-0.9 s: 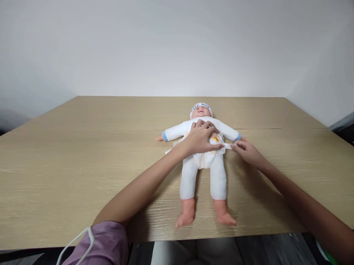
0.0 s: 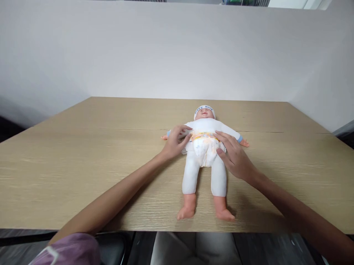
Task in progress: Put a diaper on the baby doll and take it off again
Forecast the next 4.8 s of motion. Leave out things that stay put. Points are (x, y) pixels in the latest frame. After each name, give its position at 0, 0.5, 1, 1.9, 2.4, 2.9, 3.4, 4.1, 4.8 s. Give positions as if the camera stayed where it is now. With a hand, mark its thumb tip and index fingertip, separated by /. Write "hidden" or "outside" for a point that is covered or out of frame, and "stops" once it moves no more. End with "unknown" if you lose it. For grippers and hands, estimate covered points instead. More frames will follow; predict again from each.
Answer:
left hand: (192, 135)/(191, 132) (180, 146)/(171, 151) (196, 131)/(194, 138) (202, 171)/(194, 176) (201, 165)/(192, 169) (199, 163)/(196, 166) (198, 164)/(194, 163) (197, 163)/(188, 152) (200, 162)/(199, 158)
right hand: (217, 149)/(211, 137) (192, 142)/(199, 140) (192, 137)/(198, 141) (212, 172)/(210, 171) (208, 169)/(208, 168) (207, 172)/(205, 167) (208, 168)/(209, 169) (212, 165)/(209, 164) (206, 170)/(206, 166)

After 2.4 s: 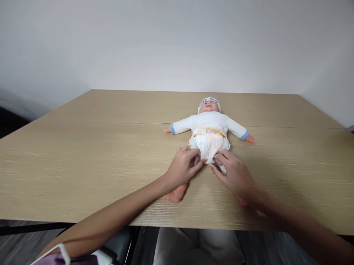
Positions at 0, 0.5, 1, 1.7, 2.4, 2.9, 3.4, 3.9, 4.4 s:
left hand: (205, 160)/(197, 165) (204, 159)/(200, 162) (202, 160)/(198, 159) (201, 159)/(193, 147) (206, 158)/(204, 153) (205, 156)/(203, 153) (204, 156)/(199, 148) (205, 156)/(200, 151) (204, 156)/(194, 148)
right hand: (213, 165)/(213, 164) (212, 168)/(210, 163) (213, 165)/(214, 165) (218, 161)/(215, 160) (212, 167)/(211, 163) (218, 160)/(217, 156) (216, 163)/(213, 159) (213, 172)/(213, 162) (218, 157)/(225, 156)

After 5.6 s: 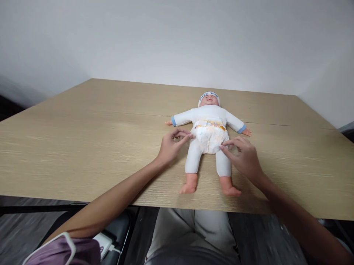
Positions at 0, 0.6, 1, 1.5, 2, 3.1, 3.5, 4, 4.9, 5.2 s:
baby doll in white outfit: (209, 130) (209, 134) (210, 134) outside outside outside stops
white diaper with orange print: (210, 137) (210, 141) (213, 142) outside outside hidden hidden hidden hidden hidden
left hand: (193, 134)/(189, 135) (191, 122)/(187, 116) (191, 121)/(186, 117) outside/(173, 258) outside outside outside outside outside outside
right hand: (223, 146)/(224, 147) (227, 126)/(229, 117) (231, 126)/(231, 123) (255, 212)/(239, 192) unknown

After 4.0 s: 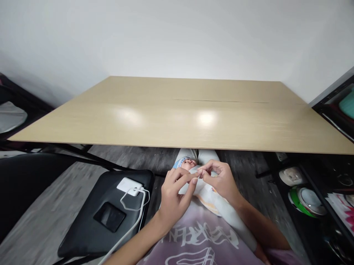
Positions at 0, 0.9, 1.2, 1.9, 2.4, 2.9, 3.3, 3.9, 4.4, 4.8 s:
left hand: (194, 178)/(201, 176) (193, 172)/(195, 179) (194, 173)/(195, 177) (195, 174)/(195, 176) (194, 175)/(195, 177) (195, 175)/(195, 177) (194, 175)/(194, 179) stops

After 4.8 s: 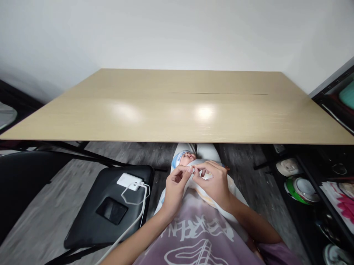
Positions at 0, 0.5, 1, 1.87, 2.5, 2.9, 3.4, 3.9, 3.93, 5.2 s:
left hand: (193, 169)/(192, 175) (192, 169)/(192, 174) (193, 169)/(193, 174) (193, 170)/(193, 175) (193, 169)/(192, 174) (193, 169)/(193, 174) (194, 170)/(194, 174) (197, 174)/(197, 181) stops
right hand: (198, 169)/(195, 172) (198, 169)/(194, 173) (198, 169)/(195, 173) (196, 171)/(196, 174) (198, 171)/(195, 174) (197, 170)/(195, 174) (197, 171)/(196, 175) (202, 174)/(200, 179) stops

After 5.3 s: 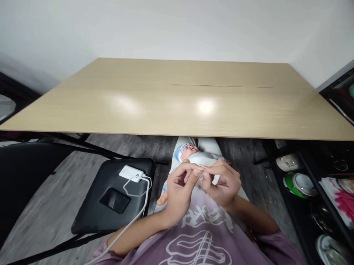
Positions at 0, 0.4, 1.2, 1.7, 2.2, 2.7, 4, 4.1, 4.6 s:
left hand: (199, 170)/(199, 175) (199, 169)/(199, 174) (200, 168)/(202, 170) stops

